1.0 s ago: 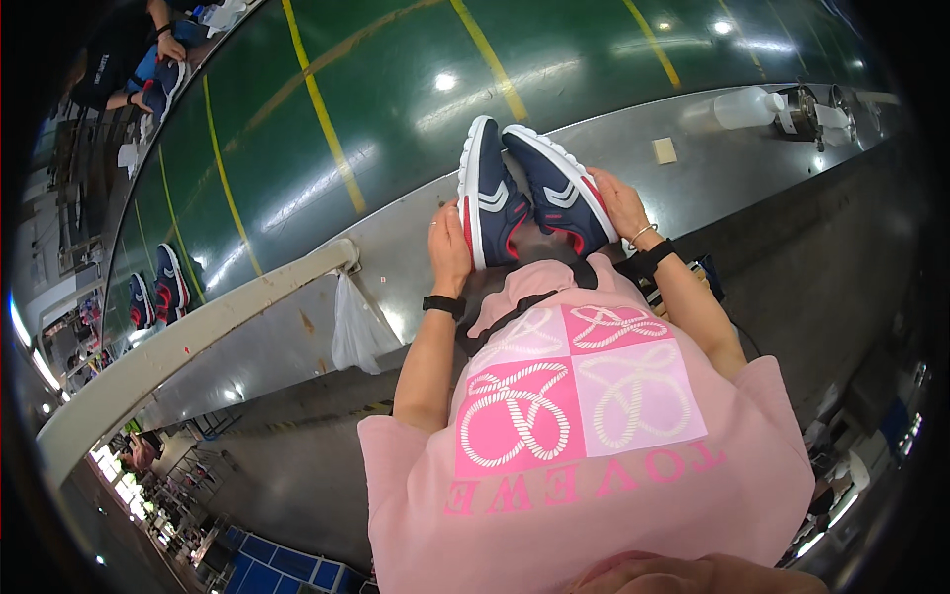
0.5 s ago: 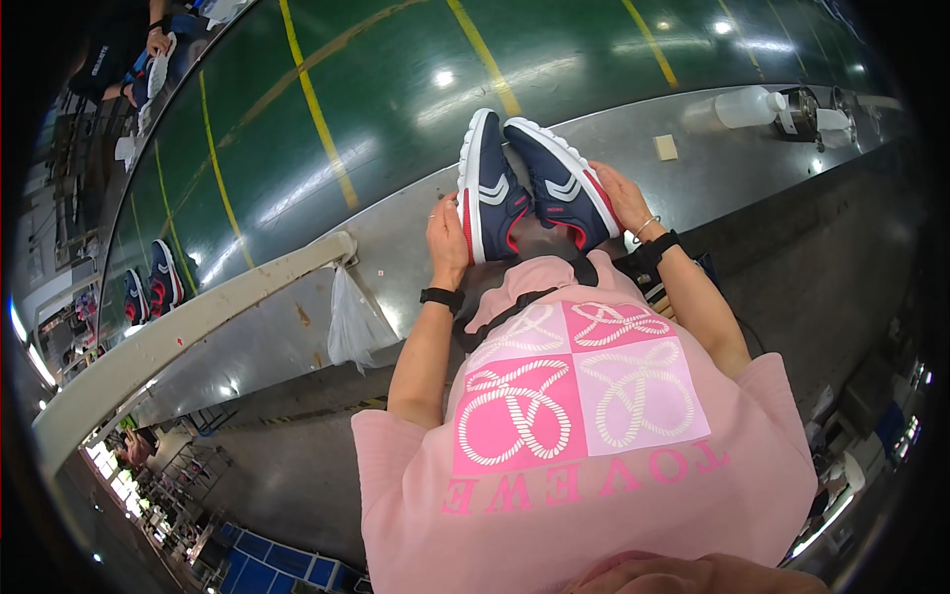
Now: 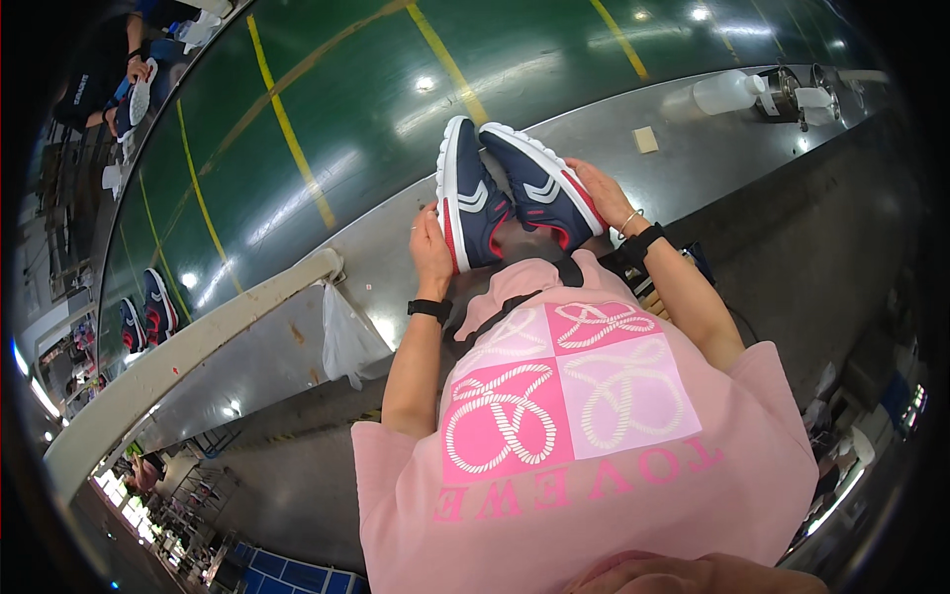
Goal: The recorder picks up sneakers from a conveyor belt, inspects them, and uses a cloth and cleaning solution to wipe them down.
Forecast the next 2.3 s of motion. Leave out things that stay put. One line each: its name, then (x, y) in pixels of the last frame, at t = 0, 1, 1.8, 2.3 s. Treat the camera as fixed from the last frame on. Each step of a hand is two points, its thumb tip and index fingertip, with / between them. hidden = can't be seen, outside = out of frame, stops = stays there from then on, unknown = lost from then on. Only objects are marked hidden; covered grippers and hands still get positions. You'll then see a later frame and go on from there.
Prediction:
navy sneaker with white and red sole: (543, 186) (542, 188) (540, 166) (542, 165)
left hand: (428, 214)/(435, 204) (457, 202)/(435, 185) (431, 180)/(479, 171) (432, 179)/(481, 171)
right hand: (581, 166)/(564, 163) (569, 174)/(562, 159) (571, 155)/(530, 164) (572, 153)/(530, 161)

